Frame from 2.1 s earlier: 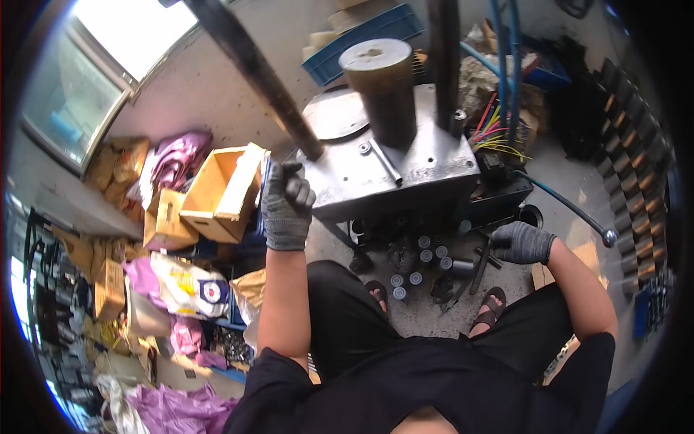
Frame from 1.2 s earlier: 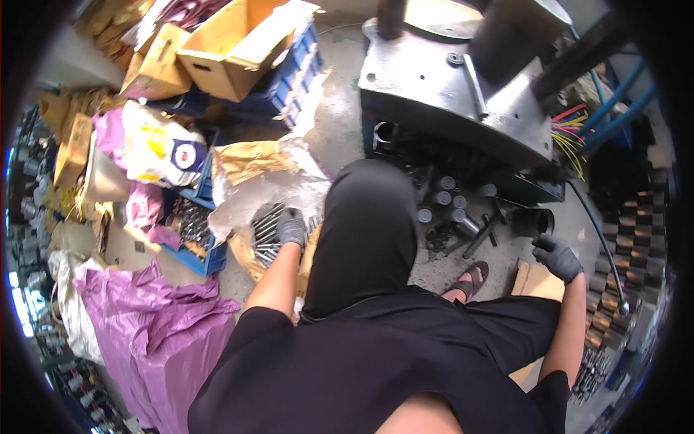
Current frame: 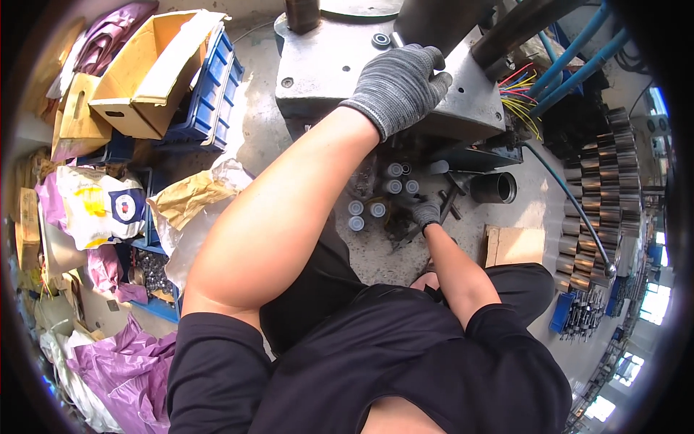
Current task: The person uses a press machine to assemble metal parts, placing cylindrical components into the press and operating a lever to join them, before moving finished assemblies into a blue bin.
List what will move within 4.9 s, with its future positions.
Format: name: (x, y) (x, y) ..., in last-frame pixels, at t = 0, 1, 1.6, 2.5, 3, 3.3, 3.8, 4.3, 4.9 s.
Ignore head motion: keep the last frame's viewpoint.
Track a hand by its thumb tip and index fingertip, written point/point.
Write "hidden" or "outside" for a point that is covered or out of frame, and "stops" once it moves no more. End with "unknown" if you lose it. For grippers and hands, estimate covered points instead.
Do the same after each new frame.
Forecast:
translucent plastic tube: hidden hidden (487, 168) (491, 80) (521, 76) (491, 117) (471, 135) hidden hidden
round plastic cap: hidden hidden hidden (443, 108) (440, 91) hidden hidden hidden hidden
stack of ball bearings: hidden hidden (496, 168) (496, 83) stops
left hand: (447, 77)/(434, 70) (501, 161)/(481, 139) (498, 115)/(491, 123) (445, 77)/(453, 97) (432, 65)/(451, 70) (462, 80)/(466, 86) (469, 138)/(462, 106) (144, 108)/(168, 105) (252, 263)/(242, 260)
right hand: (404, 199)/(413, 196) (445, 191)/(444, 165) (486, 178)/(454, 148) (482, 80)/(504, 53) (540, 93)/(554, 62) (508, 132)/(511, 108) (488, 136)/(484, 119) (486, 206)/(483, 178) (492, 224)/(485, 209)

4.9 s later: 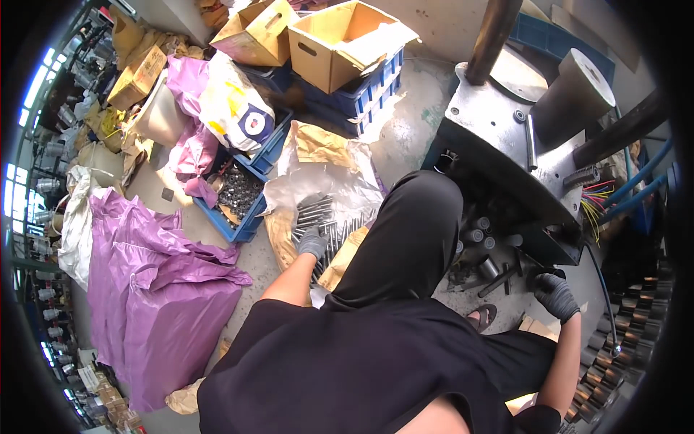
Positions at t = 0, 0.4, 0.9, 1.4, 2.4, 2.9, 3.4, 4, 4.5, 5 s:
steel shaft: hidden hidden hidden (353, 161) (516, 119) (566, 198) (580, 217) (565, 292) (491, 410) (467, 418)
small ball bearing: hidden hidden hidden hidden hidden (605, 203) (581, 216) hidden hidden hidden
left hand: (327, 235)/(319, 229) (347, 228)/(341, 218) (346, 231)/(337, 225) (358, 159)/(355, 154) (514, 147)/(517, 140) (540, 203)/(545, 195) (548, 216)/(555, 203) (529, 240)/(541, 230) (513, 250)/(525, 248) (479, 269)/(490, 266)
right hand: (537, 295)/(537, 280) (542, 296)/(543, 283) (538, 291)/(540, 279) (562, 248)/(566, 229) (587, 180)/(594, 173) (610, 211)/(612, 197) (591, 226)/(592, 206) (571, 279)/(566, 277) (502, 416)/(493, 408) (476, 423)/(471, 417)

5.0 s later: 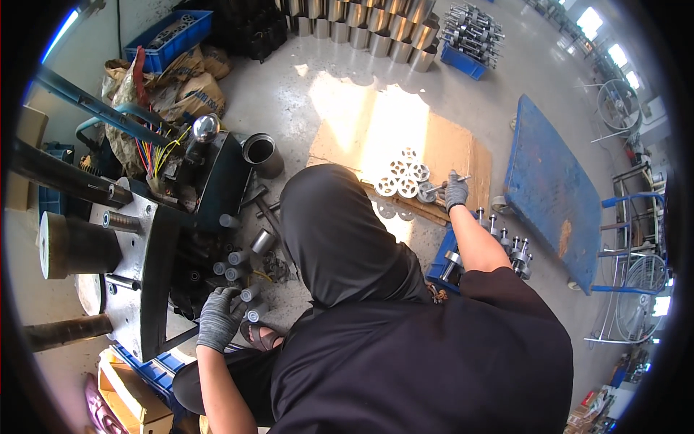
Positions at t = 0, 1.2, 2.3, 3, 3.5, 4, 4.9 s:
steel shaft: (448, 184) (413, 171) (425, 161) (481, 132) (244, 170) (174, 286) (162, 285)
small ball bearing: hidden (415, 172) (426, 156) (480, 132) (244, 174) (169, 285) (153, 283)
round metal rotor with holes: (426, 192) (419, 191) (422, 188) (442, 144) (240, 247) (219, 291) (188, 285)
left hand: (243, 305)/(238, 290) (247, 308)/(242, 297) (251, 311)/(245, 300) (249, 301)/(242, 290) (229, 273)/(214, 249) (193, 279)/(198, 275) (177, 271)/(172, 270)
right hand: (453, 170)/(446, 178) (417, 185)/(426, 175) (413, 181)/(414, 185) (444, 134)/(443, 126) (233, 244)/(194, 201) (212, 238)/(184, 237) (236, 262)/(234, 248)

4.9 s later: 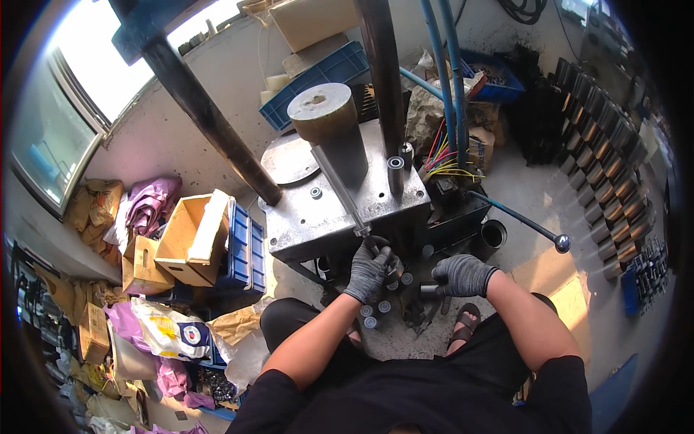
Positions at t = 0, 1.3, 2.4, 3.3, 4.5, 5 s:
blue press lever with ball knob: (518, 216) (518, 216) (499, 233) (501, 236) (502, 217) (506, 171)
long steel sleeve: (336, 187) (289, 38) (299, 29) (298, 24) (302, 28) (302, 29)
small ball bearing: (362, 231) (302, 69) (308, 62) stops
round metal rotor with holes: (385, 264) (317, 97) (326, 93) stops
left hand: (390, 248)/(388, 243) (315, 69)/(313, 68) (320, 65)/(306, 60) (320, 64)/(307, 59) (321, 69)/(310, 62) (315, 65)/(307, 63)
right hand: (437, 292)/(442, 283) (476, 291)/(470, 275) (509, 296)/(514, 287) (513, 297)/(517, 292) (529, 246)/(527, 231) (533, 107)/(510, 86)

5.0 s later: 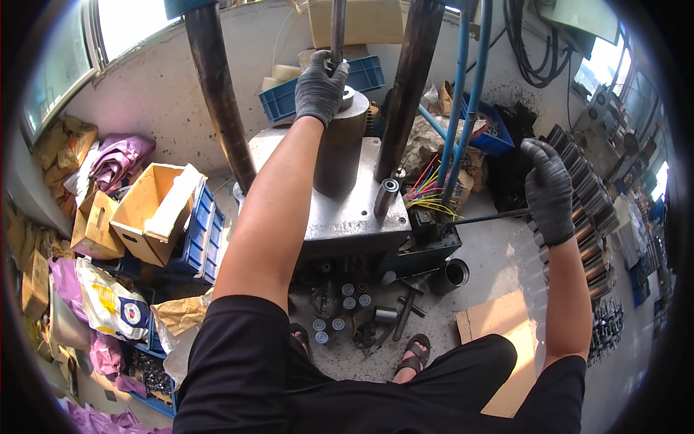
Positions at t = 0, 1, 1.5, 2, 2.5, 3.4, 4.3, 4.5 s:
blue press lever with ball knob: (496, 217) (480, 268) (481, 271) (482, 268) (482, 269) (496, 200) (498, 202) (502, 214)
long steel sleeve: (338, 27) (335, 33) (334, 38) (333, 39) (335, 42) stops
left hand: (343, 66)/(333, 61) (327, 60)/(334, 64) (324, 65)/(336, 66) (323, 68)/(334, 70) (323, 70)/(335, 72) (323, 67)/(336, 67) (304, 202)/(297, 190) (310, 209)/(302, 200)
right hand: (538, 167)/(524, 143) (488, 321)/(490, 313) (485, 325)/(493, 323) (488, 319)/(489, 309) (492, 317)/(489, 308) (514, 132)/(515, 123) (513, 141)/(514, 136) (526, 162)/(526, 154)

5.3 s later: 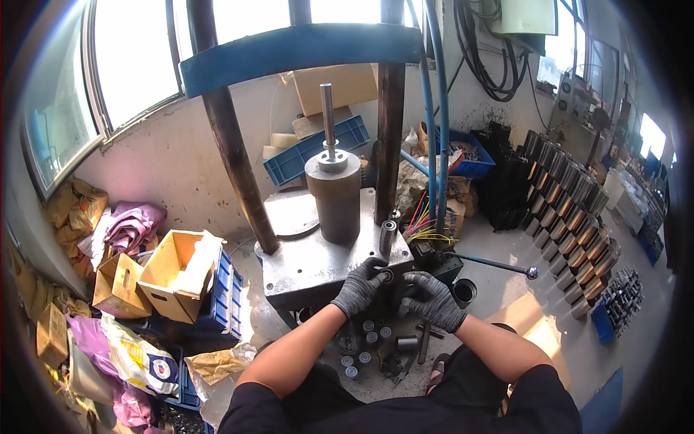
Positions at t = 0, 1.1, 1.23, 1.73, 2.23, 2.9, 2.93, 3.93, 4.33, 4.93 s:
blue press lever with ball knob: (493, 264) (493, 264) (493, 264) (493, 264) (489, 258) (478, 217) (478, 217) (478, 259) (480, 258) (481, 268)
long steel sleeve: (329, 117) (323, 116) (313, 110) (260, 126) (292, 104) (307, 90) (309, 90) (329, 84) stops
small ball bearing: (386, 277) hidden hidden (347, 163) stops
steel shaft: hidden hidden hidden (322, 149) (332, 152) (331, 148) (333, 148) (338, 149) stops
small ball bearing: (331, 144) (328, 145) (322, 140) (292, 135) (316, 130) (320, 120) (322, 120) (336, 116) stops
round metal rotor with holes: (332, 161) (336, 161) (333, 154) (314, 141) (331, 140) (334, 134) (336, 134) (344, 134) stops
left hand: (386, 277)/(385, 266) (336, 148)/(329, 143) (332, 143)/(326, 135) (303, 129)/(293, 127) (327, 130)/(318, 126) (329, 125)/(324, 120) (331, 125)/(326, 120) (341, 120)/(337, 117) stops
right hand: (405, 302)/(406, 280) (389, 254)/(391, 243) (365, 209)/(368, 202) (375, 220)/(377, 210) (500, 266)/(502, 257) (477, 170)/(472, 165) (476, 171)/(472, 167) (496, 292)/(490, 277) (498, 290)/(493, 280) (498, 310)/(499, 304)

